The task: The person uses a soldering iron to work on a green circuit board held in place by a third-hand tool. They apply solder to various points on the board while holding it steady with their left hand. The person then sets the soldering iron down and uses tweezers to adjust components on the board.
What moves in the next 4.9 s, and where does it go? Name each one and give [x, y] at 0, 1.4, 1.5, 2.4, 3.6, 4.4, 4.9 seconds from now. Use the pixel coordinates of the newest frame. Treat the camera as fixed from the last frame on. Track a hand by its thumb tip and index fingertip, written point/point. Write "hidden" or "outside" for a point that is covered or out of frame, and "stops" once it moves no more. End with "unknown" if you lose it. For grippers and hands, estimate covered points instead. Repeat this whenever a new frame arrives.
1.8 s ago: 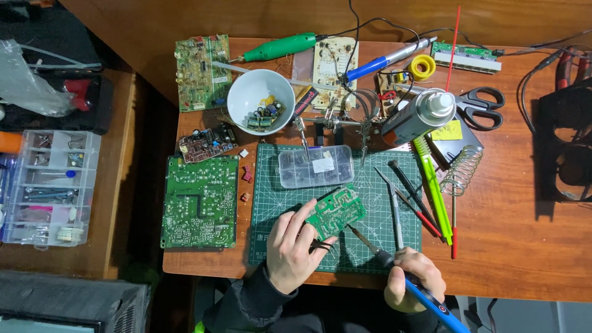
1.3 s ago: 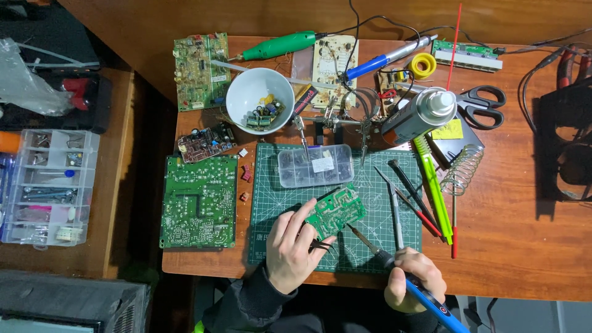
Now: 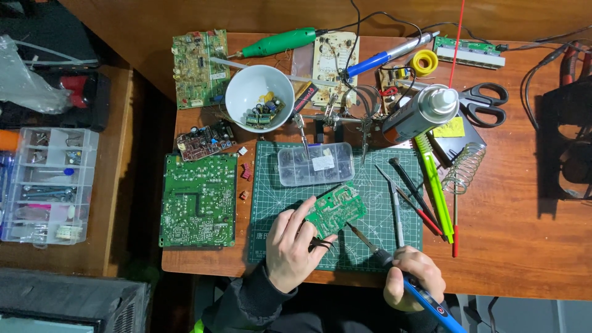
blue soldering iron with black collar: [406, 281] [409, 279] [409, 279] [410, 284] [446, 287] [438, 286] [425, 288]
black curved tweezers: [319, 242] [319, 242] [319, 242] [319, 242] [315, 246] [301, 205] [311, 209]
left hand: [334, 233]/[310, 240] [335, 233]/[310, 241] [335, 233]/[310, 240] [334, 234]/[310, 240] [316, 255]/[309, 242] [339, 236]/[312, 199] [338, 232]/[320, 207]
right hand: [394, 269]/[396, 266] [400, 264]/[403, 264] [400, 263]/[401, 263] [401, 270]/[405, 268] [439, 273]/[441, 273] [427, 271]/[429, 273] [420, 281]/[418, 282]

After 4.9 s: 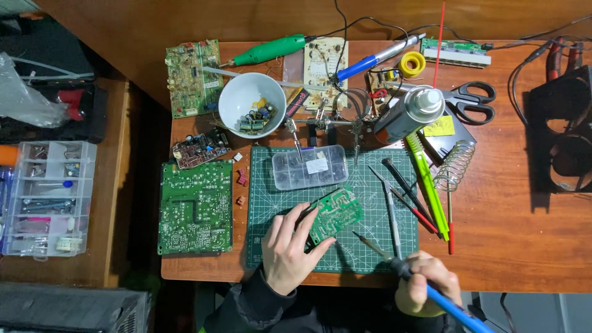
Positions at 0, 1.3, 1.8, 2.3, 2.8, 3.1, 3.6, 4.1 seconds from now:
blue soldering iron with black collar: [422, 286] [402, 284] stops
right hand: [416, 279]/[414, 281] [392, 272]/[395, 271] [393, 272]/[395, 269] [393, 273]/[396, 269] [393, 270]/[394, 267] [394, 273]/[397, 271] [391, 269]/[394, 268] [394, 268]/[394, 265]

